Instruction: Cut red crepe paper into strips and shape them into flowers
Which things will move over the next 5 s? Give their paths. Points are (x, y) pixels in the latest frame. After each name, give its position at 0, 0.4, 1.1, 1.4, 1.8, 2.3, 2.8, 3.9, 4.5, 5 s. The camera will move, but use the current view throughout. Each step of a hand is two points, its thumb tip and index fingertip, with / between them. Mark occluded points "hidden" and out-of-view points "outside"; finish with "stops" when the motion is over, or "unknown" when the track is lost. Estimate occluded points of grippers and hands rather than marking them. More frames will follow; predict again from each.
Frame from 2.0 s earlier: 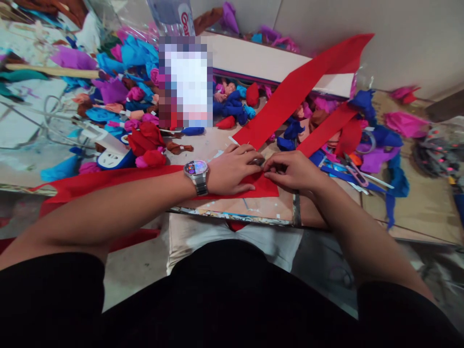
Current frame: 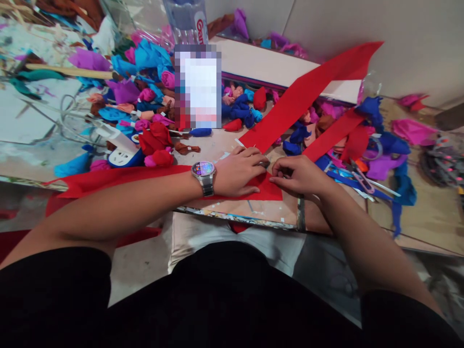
left hand: (260, 190)/(265, 174) (258, 189)/(266, 174) (259, 187)/(264, 174) (261, 199)/(266, 176) (259, 194)/(266, 176) stops

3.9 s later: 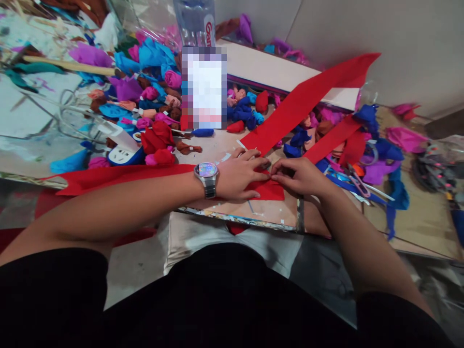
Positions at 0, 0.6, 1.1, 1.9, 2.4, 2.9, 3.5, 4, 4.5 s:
right hand: (271, 179)/(270, 177) (272, 180)/(269, 177) (273, 180)/(268, 177) (273, 180)/(268, 177) (273, 180)/(270, 178) (273, 182)/(276, 180) (279, 180)/(285, 187) (282, 179)/(281, 185) (281, 178)/(269, 177)

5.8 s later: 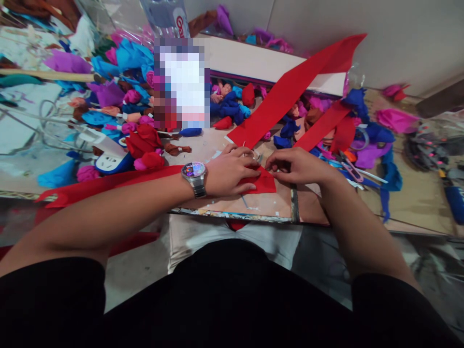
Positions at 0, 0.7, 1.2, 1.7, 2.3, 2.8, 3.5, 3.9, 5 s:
left hand: (256, 187)/(259, 178) (258, 186)/(259, 177) (258, 187)/(259, 177) (258, 187)/(259, 177) (257, 185)/(257, 178) (251, 173)/(252, 171) (252, 176)/(256, 174) (252, 178)/(255, 174) (252, 181)/(257, 179)
right hand: (276, 175)/(267, 171) (276, 172)/(266, 176) (278, 173)/(268, 178) (276, 176)/(265, 179) (275, 179)/(264, 182) (274, 183)/(263, 182) (272, 183)/(269, 184) (272, 183)/(267, 183) (272, 183)/(262, 183)

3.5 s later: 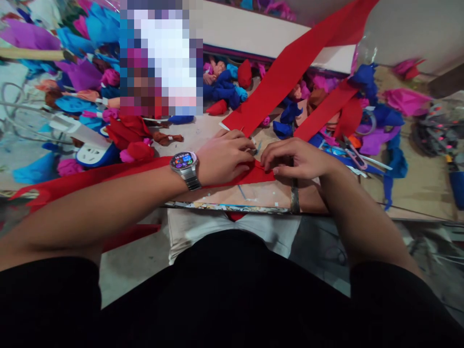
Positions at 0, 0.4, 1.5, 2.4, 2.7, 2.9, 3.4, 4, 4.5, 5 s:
left hand: (250, 166)/(254, 164) (250, 168)/(254, 164) (250, 171)/(256, 169) (243, 160)/(253, 157) (243, 161)/(255, 149) (245, 161)/(256, 156) (245, 163)/(253, 164) (245, 164)/(253, 163) (245, 163)/(253, 161) (247, 164)/(255, 166)
right hand: (272, 173)/(268, 174) (271, 173)/(266, 173) (271, 173)/(261, 173) (271, 173)/(259, 172) (271, 172)/(259, 171) (271, 172)/(259, 171) (271, 172)/(264, 175) (270, 170)/(260, 171) stops

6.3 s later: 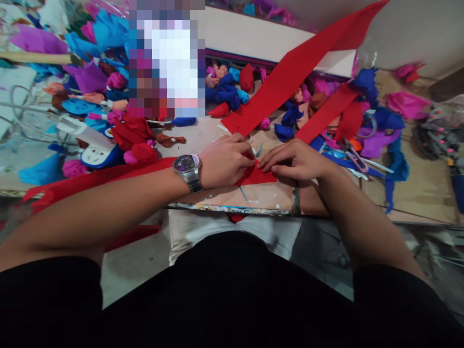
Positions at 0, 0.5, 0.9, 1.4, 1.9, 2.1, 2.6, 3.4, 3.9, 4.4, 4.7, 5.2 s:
left hand: (249, 166)/(255, 168) (248, 164)/(251, 162) (248, 165)/(251, 163) (245, 158)/(249, 155) (246, 152)/(250, 154) (245, 150)/(251, 151) (252, 156)/(254, 154) (254, 150)/(251, 149) (250, 148)/(252, 149) (246, 150)/(251, 144) (245, 152)/(254, 141) (251, 152)/(253, 148)
right hand: (271, 172)/(264, 175) (273, 171)/(278, 178) (267, 172)/(269, 174) (262, 172)/(260, 170) (260, 173)/(255, 160) (261, 170)/(255, 153) (259, 167)/(258, 152) (261, 158)/(261, 145) (257, 166)/(253, 145) (258, 160)/(257, 143) stops

